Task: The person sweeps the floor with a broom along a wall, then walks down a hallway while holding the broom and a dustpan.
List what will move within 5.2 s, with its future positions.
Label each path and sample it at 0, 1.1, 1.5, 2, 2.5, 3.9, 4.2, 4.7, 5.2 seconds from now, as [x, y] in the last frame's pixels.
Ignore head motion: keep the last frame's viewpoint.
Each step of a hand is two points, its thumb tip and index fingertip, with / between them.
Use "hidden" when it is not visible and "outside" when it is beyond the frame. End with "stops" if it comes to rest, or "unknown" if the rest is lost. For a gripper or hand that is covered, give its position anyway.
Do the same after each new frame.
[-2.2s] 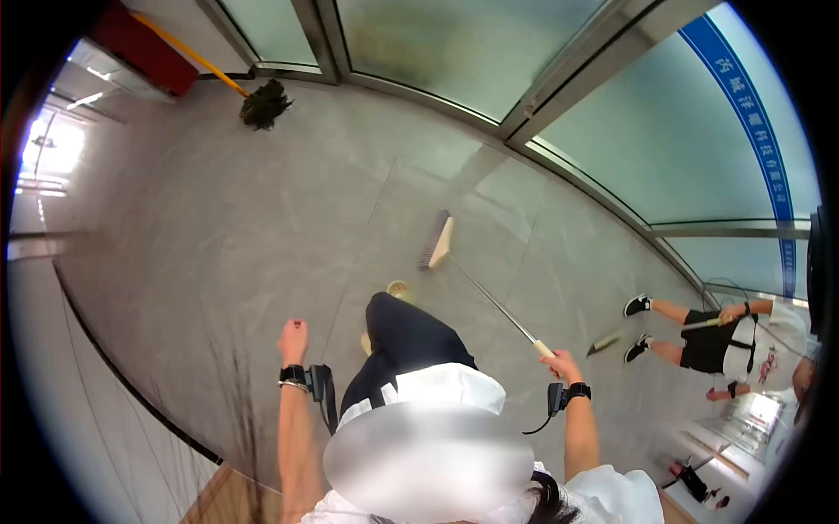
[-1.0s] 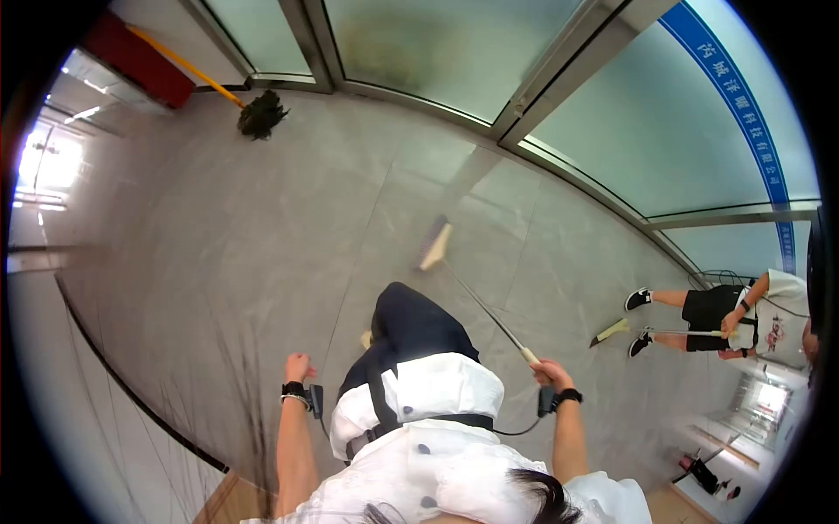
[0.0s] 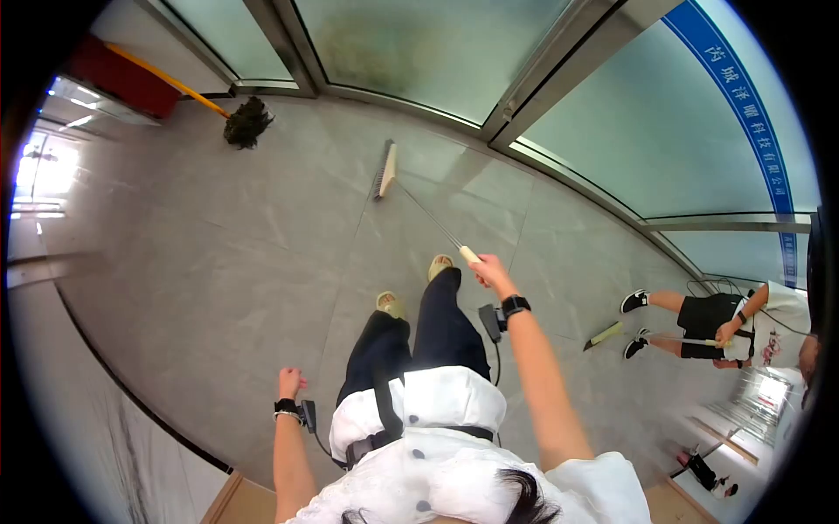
cream broom with metal handle: [422, 210] [579, 307] [539, 253] [397, 248] [357, 304] [248, 460] [244, 446] [328, 474] [257, 458]
left hand: [296, 369]/[299, 370] [374, 282]/[373, 281] [359, 306]/[361, 307] [389, 432]/[394, 430] [398, 454]/[399, 449] [366, 502]/[365, 495] [307, 470]/[306, 459] [316, 431]/[316, 421] [255, 402]/[256, 394]
right hand: [471, 263]/[473, 265] [601, 366]/[600, 372] [598, 313]/[602, 304] [500, 250]/[497, 235] [429, 287]/[428, 271] [245, 442]/[238, 430] [232, 417]/[223, 407] [282, 465]/[276, 461] [225, 461]/[221, 451]

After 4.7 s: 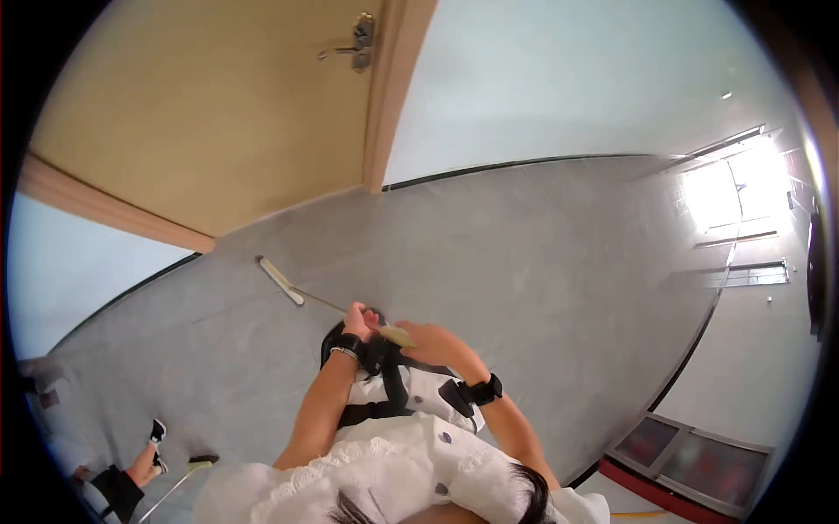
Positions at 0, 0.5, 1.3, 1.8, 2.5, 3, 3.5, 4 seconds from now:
cream broom with metal handle: [324, 303] [390, 244] [431, 187] [537, 164] [336, 188] [455, 156] [412, 163] [379, 165]
left hand: [358, 301]/[365, 307] [423, 275]/[428, 280] [463, 225]/[465, 229] [539, 212]/[538, 215] [388, 208]/[390, 210] [474, 202]/[476, 208] [443, 208]/[442, 210] [415, 206]/[415, 211]
right hand: [406, 351]/[401, 324] [460, 322]/[461, 303] [509, 234]/[505, 228] [562, 222]/[562, 217] [427, 219]/[419, 216] [479, 213]/[482, 207] [495, 198]/[487, 200] [448, 197]/[447, 188]

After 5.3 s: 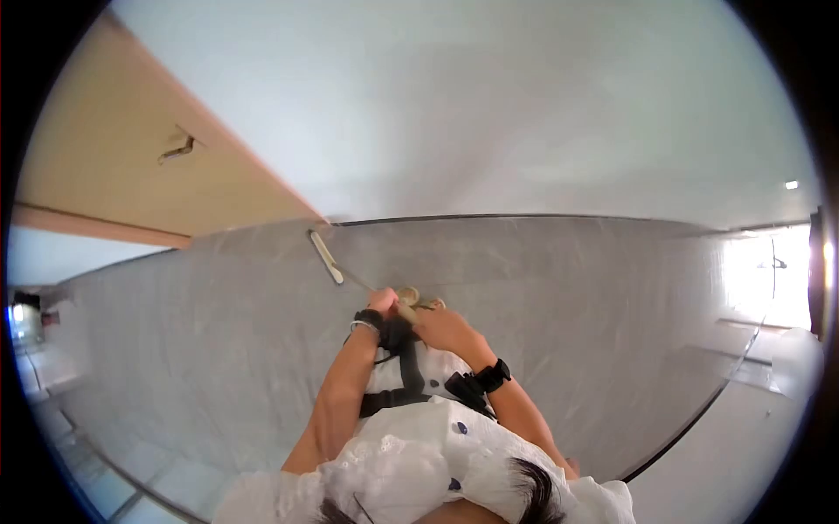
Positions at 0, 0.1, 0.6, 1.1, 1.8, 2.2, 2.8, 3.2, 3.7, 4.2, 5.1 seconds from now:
cream broom with metal handle: [358, 280] [365, 281] [460, 268] [411, 229] [521, 294] [456, 253] [319, 247] [351, 243] [433, 262] [389, 255] [429, 258]
left hand: [396, 297]/[397, 298] [406, 298]/[406, 299] [468, 298]/[467, 304] [432, 260]/[430, 264] [529, 332]/[526, 337] [474, 288]/[469, 290] [352, 264]/[351, 266] [377, 274]/[375, 279] [452, 289]/[449, 292] [424, 277]/[421, 281] [451, 290]/[447, 293]
right hand: [419, 328]/[411, 312] [427, 328]/[424, 314] [459, 329]/[469, 326] [429, 260]/[430, 253] [513, 365]/[524, 364] [447, 301]/[456, 304] [332, 280]/[341, 277] [335, 286]/[345, 287] [420, 301]/[430, 304] [422, 307]/[423, 298] [425, 308]/[434, 312]

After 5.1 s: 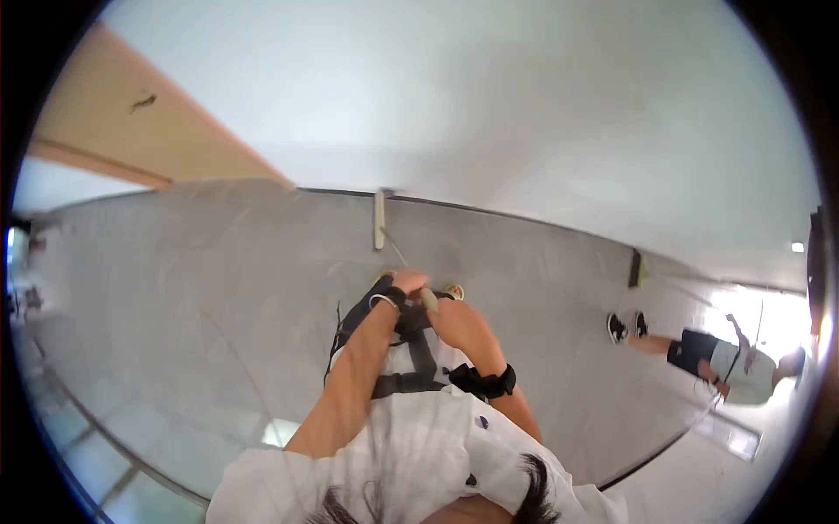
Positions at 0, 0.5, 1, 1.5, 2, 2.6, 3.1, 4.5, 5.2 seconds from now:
cream broom with metal handle: [399, 253] [370, 263] [515, 251] [374, 268] [495, 251] [412, 251] [404, 249] [256, 203] [467, 242]
left hand: [425, 280]/[420, 285] [409, 284]/[405, 287] [508, 282]/[502, 285] [401, 284]/[396, 288] [490, 286]/[482, 290] [431, 271]/[429, 276] [425, 269]/[421, 275] [299, 218]/[299, 229] [474, 274]/[467, 277]
right hand: [432, 313]/[441, 314] [446, 313]/[448, 310] [506, 306]/[513, 312] [433, 323]/[436, 316] [487, 314]/[497, 318] [452, 303]/[463, 307] [455, 307]/[463, 305] [300, 250]/[311, 238] [450, 304]/[466, 307]

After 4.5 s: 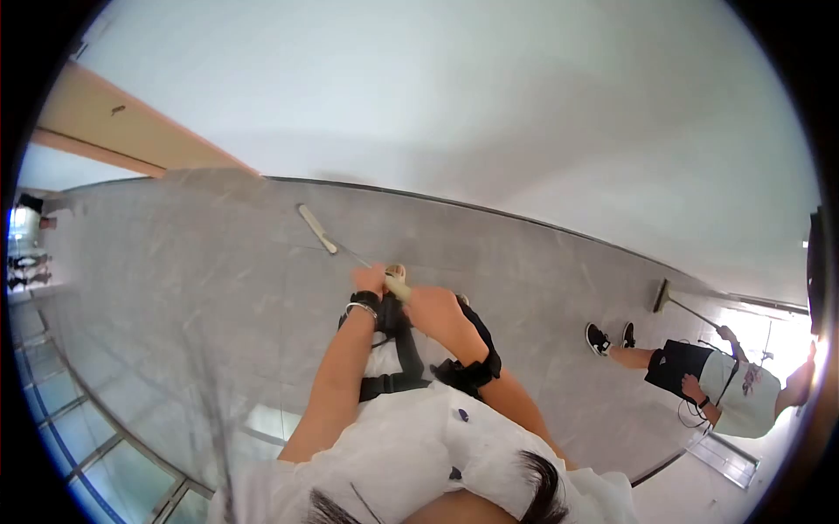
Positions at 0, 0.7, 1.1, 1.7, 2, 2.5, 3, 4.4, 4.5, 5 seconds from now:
cream broom with metal handle: [354, 258] [519, 286] [420, 281] [482, 266] [524, 274] [283, 285] [472, 275] [516, 286] [547, 292] [490, 283]
left hand: [384, 264]/[385, 274] [519, 305]/[512, 307] [439, 292]/[435, 293] [499, 298]/[492, 301] [530, 298]/[525, 304] [321, 287]/[319, 289] [489, 290]/[487, 294] [532, 311]/[525, 317] [557, 319]/[549, 325] [504, 304]/[498, 306]
right hand: [412, 308]/[418, 298] [512, 340]/[522, 342] [484, 343]/[491, 335] [513, 333]/[521, 335] [537, 333]/[545, 337] [320, 329]/[332, 326] [513, 331]/[520, 333] [551, 346]/[554, 349] [568, 352]/[571, 357] [521, 336]/[527, 337]

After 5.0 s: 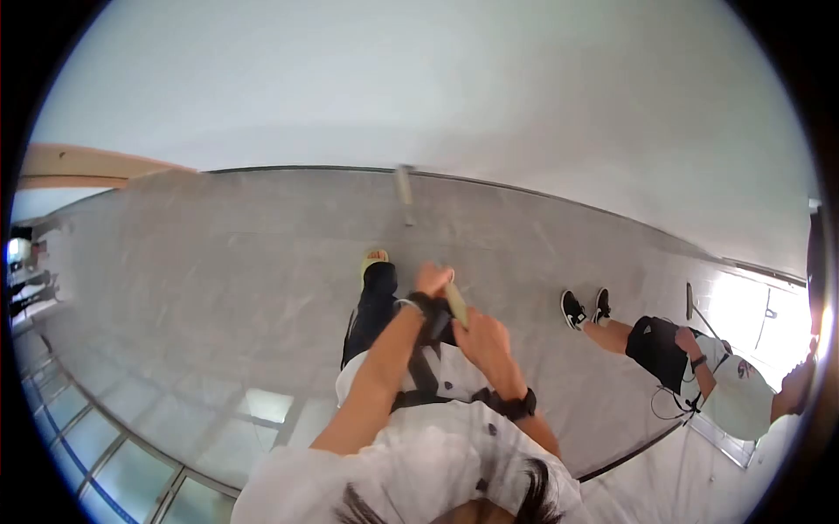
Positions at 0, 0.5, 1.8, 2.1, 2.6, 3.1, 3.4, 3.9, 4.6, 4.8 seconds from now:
cream broom with metal handle: [422, 245] [302, 255] [295, 258] [406, 242] [498, 278] [369, 271] [453, 281] [495, 296] [455, 281] [503, 297]
left hand: [449, 275]/[442, 277] [344, 264]/[341, 273] [339, 266]/[340, 277] [436, 270]/[431, 281] [512, 305]/[503, 312] [401, 276]/[396, 278] [476, 302]/[470, 306] [511, 320]/[507, 322] [477, 307]/[473, 309] [511, 328]/[508, 330]
right hand: [459, 322]/[471, 323] [377, 303]/[391, 302] [380, 309]/[396, 301] [461, 322]/[472, 324] [517, 364]/[525, 361] [441, 327]/[449, 324] [497, 358]/[503, 358] [518, 368]/[524, 370] [503, 351]/[503, 356] [520, 370]/[520, 375]

